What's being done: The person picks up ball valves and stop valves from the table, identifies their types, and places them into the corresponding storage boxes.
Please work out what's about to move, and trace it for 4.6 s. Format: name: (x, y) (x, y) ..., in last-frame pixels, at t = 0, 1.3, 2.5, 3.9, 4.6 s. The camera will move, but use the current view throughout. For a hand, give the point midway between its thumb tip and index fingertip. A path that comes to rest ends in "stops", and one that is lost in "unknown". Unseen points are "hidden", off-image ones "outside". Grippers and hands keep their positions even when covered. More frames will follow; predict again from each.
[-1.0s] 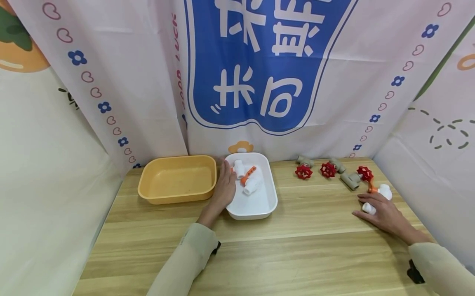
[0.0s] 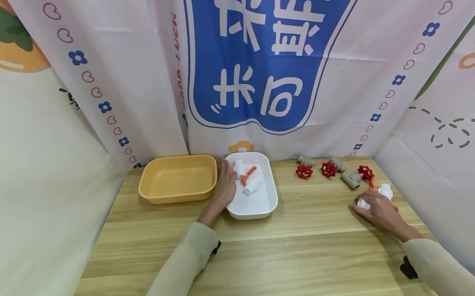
white ball valve with orange handle: (367, 205) (347, 189) (315, 176) (263, 178) (254, 188)
right hand: (346, 204) (326, 189) (294, 179) (247, 183) (236, 193)

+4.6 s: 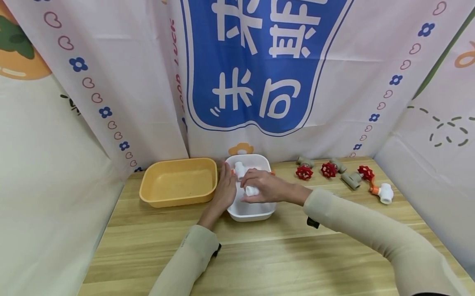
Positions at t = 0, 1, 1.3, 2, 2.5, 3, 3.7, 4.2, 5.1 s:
white ball valve with orange handle: (254, 190) (254, 203) (259, 204) stops
right hand: (236, 195) (238, 200) (240, 199) (256, 185) (271, 182) (286, 182) (303, 183) (316, 185) (339, 186)

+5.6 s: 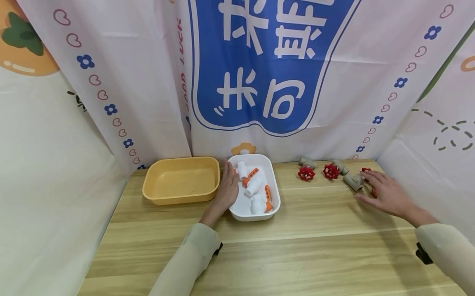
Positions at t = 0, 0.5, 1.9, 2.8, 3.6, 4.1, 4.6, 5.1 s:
white ball valve with orange handle: (386, 195) (386, 195) (384, 196) (384, 196) (388, 196) (387, 193) (385, 191) (372, 189)
right hand: (352, 186) (363, 189) (367, 195) (367, 197) (374, 197) (372, 194) (369, 192) (358, 189)

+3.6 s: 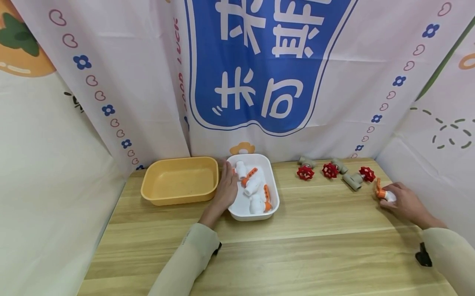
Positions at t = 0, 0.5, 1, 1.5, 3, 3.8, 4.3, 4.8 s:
white ball valve with orange handle: (387, 195) (386, 192) (383, 190) (371, 188) (322, 188) (304, 190) (291, 192) (280, 190)
right hand: (373, 196) (371, 193) (368, 191) (357, 188) (310, 188) (291, 191) (279, 193) (269, 192)

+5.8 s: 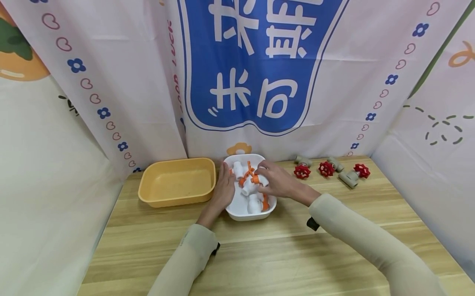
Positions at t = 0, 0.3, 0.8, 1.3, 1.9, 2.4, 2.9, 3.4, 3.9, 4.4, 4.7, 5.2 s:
white ball valve with orange handle: (260, 179) (257, 177) (253, 174) (250, 174) (253, 171) (256, 173) stops
left hand: (223, 167) (223, 167) (223, 167) (223, 167) (223, 167) (225, 167) (229, 163) (218, 159) (189, 155) (163, 160) (151, 165) (145, 172)
right hand: (250, 181) (247, 178) (242, 175) (239, 175) (241, 170) (246, 170) (252, 169) (259, 166) (269, 162) (279, 159) (284, 159) (289, 164)

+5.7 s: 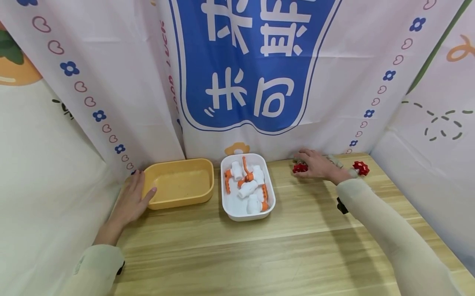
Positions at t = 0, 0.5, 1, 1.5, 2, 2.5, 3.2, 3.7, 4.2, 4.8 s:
gray stop valve with red handwheel: (300, 165) (299, 165) (299, 164) (299, 164) (298, 164) (299, 162) (295, 157) (283, 156) (269, 157) (250, 160)
right hand: (288, 165) (286, 167) (286, 168) (286, 169) (286, 170) (287, 169) (284, 163) (271, 163) (257, 164) (238, 168)

